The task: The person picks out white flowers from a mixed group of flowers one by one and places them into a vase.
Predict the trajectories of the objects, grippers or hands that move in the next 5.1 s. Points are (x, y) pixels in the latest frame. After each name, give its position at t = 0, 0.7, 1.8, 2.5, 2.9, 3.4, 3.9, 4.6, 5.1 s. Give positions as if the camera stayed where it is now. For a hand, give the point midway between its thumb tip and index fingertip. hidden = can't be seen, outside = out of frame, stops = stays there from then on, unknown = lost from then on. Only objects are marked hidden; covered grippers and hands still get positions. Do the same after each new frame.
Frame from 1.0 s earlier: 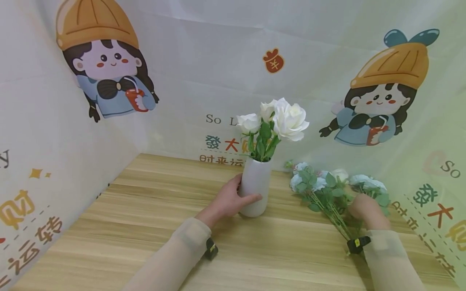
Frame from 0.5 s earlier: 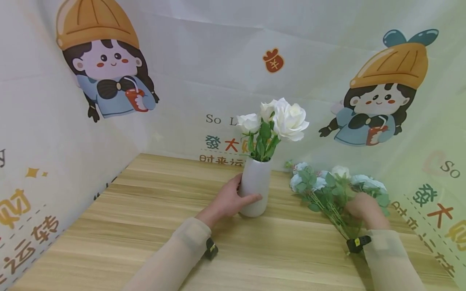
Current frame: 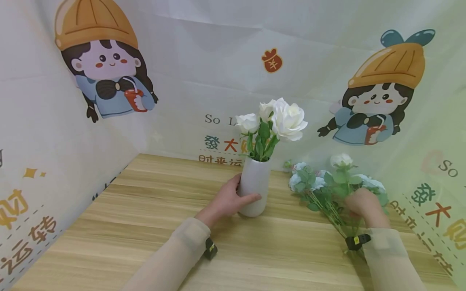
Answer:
white rose with leafy stem: hidden (351, 164) (350, 151) (348, 140) (348, 138) (341, 125) (330, 116) (349, 101) (369, 111)

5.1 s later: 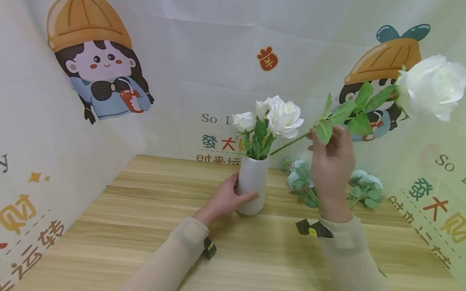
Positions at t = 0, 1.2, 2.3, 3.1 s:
white rose with leafy stem: (364, 107) (303, 115) (300, 132) (291, 129)
right hand: (304, 131) (270, 141) stops

